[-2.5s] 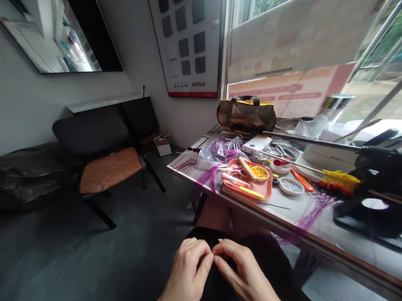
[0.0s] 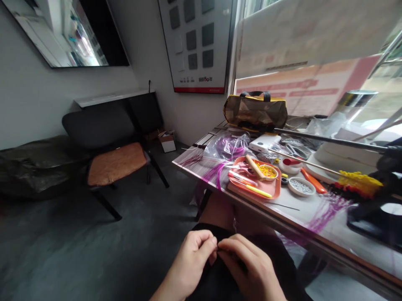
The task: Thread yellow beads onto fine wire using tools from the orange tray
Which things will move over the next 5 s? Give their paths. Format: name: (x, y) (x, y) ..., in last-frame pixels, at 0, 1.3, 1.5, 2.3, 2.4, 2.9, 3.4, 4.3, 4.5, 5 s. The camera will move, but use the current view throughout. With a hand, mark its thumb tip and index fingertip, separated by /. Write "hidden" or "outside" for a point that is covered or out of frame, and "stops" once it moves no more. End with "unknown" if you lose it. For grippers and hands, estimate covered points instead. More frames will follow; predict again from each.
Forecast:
fine wire with yellow beads: (218, 248) (218, 246) (216, 246) (217, 248) (218, 250) (227, 259) (223, 248) stops
left hand: (217, 236)/(211, 258) (214, 237)/(216, 252) (209, 241)/(214, 253) (218, 238)/(213, 255) (219, 239)/(213, 254) (214, 247)/(223, 258) (217, 236)/(212, 254) (219, 240)/(221, 258) (217, 240)/(219, 258) (221, 237)/(220, 253)
right hand: (222, 250)/(217, 253) (221, 248)/(222, 255) (220, 249)/(222, 257) (225, 252)/(219, 252) (227, 255)/(219, 253) (220, 252)/(222, 258) (227, 258)/(219, 251) (221, 247)/(226, 256) (220, 248)/(222, 254) (223, 250)/(226, 259)

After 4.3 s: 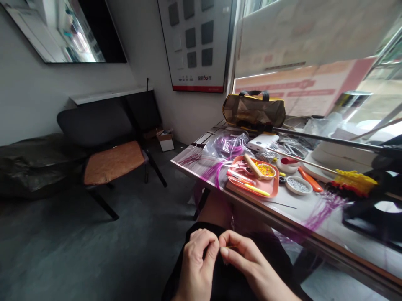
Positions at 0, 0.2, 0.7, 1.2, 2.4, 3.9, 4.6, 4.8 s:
left hand: (217, 239)/(220, 257) (216, 239)/(218, 256) (219, 236)/(219, 251) (218, 235)/(215, 254) (217, 234)/(214, 257) (219, 242)/(214, 259) (215, 250)/(221, 265) (214, 258)/(223, 270)
right hand: (220, 246)/(225, 254) (218, 246)/(220, 253) (222, 249)/(225, 258) (223, 248)/(223, 256) (223, 248)/(222, 255) (221, 251)/(219, 259) (220, 254)/(225, 261) (225, 270)/(225, 269)

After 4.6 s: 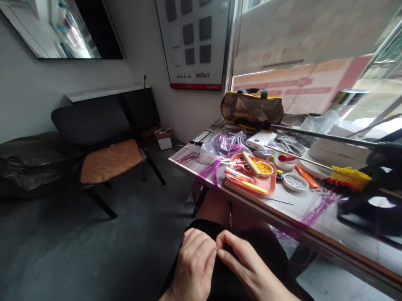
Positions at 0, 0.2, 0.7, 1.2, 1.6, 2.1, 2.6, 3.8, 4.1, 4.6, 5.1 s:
fine wire with yellow beads: (217, 249) (217, 249) (217, 249) (217, 248) (217, 253) (214, 250) (217, 250) (221, 252) (222, 252) (223, 252) (224, 240)
left hand: (212, 247)/(218, 261) (212, 255)/(221, 267) (216, 244)/(210, 258) (214, 246)/(217, 262) (212, 251)/(218, 266) (214, 245)/(213, 263) (217, 240)/(216, 258) (215, 248)/(216, 266) (214, 245)/(219, 265) (222, 248)/(219, 266) (221, 239)/(217, 256)
right hand: (218, 251)/(223, 257) (223, 267)/(223, 265) (220, 255)/(216, 264) (219, 249)/(222, 258) (219, 262)/(221, 263) (219, 254)/(219, 260) (220, 255)/(219, 261) (224, 251)/(224, 264) (225, 249)/(225, 265) (226, 248)/(227, 262) (241, 211)/(234, 208)

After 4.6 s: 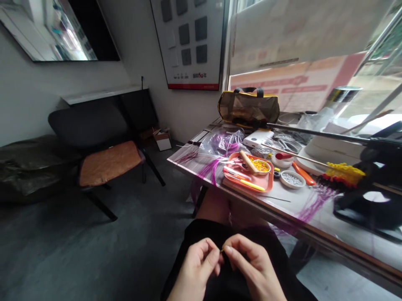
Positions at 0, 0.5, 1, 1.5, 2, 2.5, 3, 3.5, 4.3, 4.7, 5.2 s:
fine wire with yellow beads: (222, 251) (222, 239) (216, 236) (220, 245) (222, 242) (208, 231) (206, 230) (232, 233) (254, 230) (233, 237) (234, 262)
needle tool with yellow-green handle: (247, 183) (247, 183) (243, 181) (236, 246) (239, 234) (226, 249) (226, 248) (237, 226) (274, 223) (252, 229) (245, 240)
wooden dowel: (248, 161) (248, 161) (248, 161) (248, 161) (248, 161) (248, 161) (248, 161) (248, 161) (227, 167) (216, 248) (219, 260)
left hand: (221, 247)/(218, 265) (219, 238)/(216, 255) (215, 236)/(214, 254) (222, 243)/(227, 251) (219, 245)/(220, 256) (206, 235)/(207, 247) (205, 236)/(207, 246) (220, 218)/(224, 220) (238, 173)/(240, 173) (234, 273)/(228, 249) (229, 267)/(223, 273)
right hand: (224, 247)/(226, 261) (238, 209)/(232, 206) (247, 190)/(244, 192) (226, 243)/(219, 244) (226, 232)/(224, 241) (234, 260)/(223, 249) (233, 258)/(222, 249) (238, 232)/(230, 241) (272, 221)/(259, 234) (235, 236)/(248, 244) (228, 257)/(243, 260)

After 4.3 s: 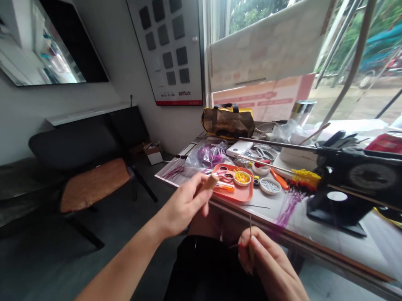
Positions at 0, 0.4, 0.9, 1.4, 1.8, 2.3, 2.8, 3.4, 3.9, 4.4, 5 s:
fine wire with yellow beads: (235, 246) (218, 256) (220, 283) outside outside outside hidden hidden (229, 247) (198, 240) (193, 237)
needle tool with yellow-green handle: (251, 237) (233, 245) (226, 258) (216, 297) (212, 295) (209, 289) (222, 266) (238, 239) (237, 236) (231, 215) (226, 198)
wooden dowel: (208, 185) (200, 270) (201, 283) outside outside outside (208, 297) (212, 237) (215, 191) stops
left hand: (215, 191)/(219, 190) (218, 295)/(214, 269) (210, 289)/(208, 296) outside outside outside outside/(209, 272) (229, 187)/(235, 184) (230, 255)/(235, 269) (188, 228)/(184, 246) (193, 231)/(186, 252)
right hand: (249, 236)/(241, 250) (218, 254)/(232, 261) (210, 279)/(227, 279) (206, 300)/outside (207, 296)/outside (205, 289)/outside (248, 251)/(255, 270) (234, 235)/(236, 250) (232, 227)/(231, 237) (225, 190)/(219, 190) (221, 170)/(224, 170)

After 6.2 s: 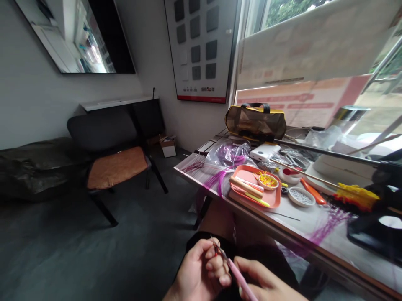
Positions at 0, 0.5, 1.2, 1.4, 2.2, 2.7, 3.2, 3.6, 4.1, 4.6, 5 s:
fine wire with yellow beads: (215, 249) (213, 250) (208, 245) (212, 245) (211, 245) (217, 245) (217, 249) (217, 250) (216, 251) (216, 250) (212, 250)
pink-handled scissors: (234, 268) (232, 268) (247, 171) stops
orange and white lighter: (250, 184) (250, 184) (250, 184) (250, 184) (235, 216) (234, 241) (228, 253) (226, 255) (225, 256) (224, 255) (220, 255)
right hand: (238, 293)/(234, 290) (232, 287)/(228, 287) (244, 174)/(248, 170) (251, 172)/(247, 165) (231, 224)/(230, 227) (217, 245)/(220, 255) (224, 233)/(229, 268) (221, 236)/(226, 273) (221, 237)/(228, 276) (220, 238)/(224, 277) (216, 238)/(220, 277)

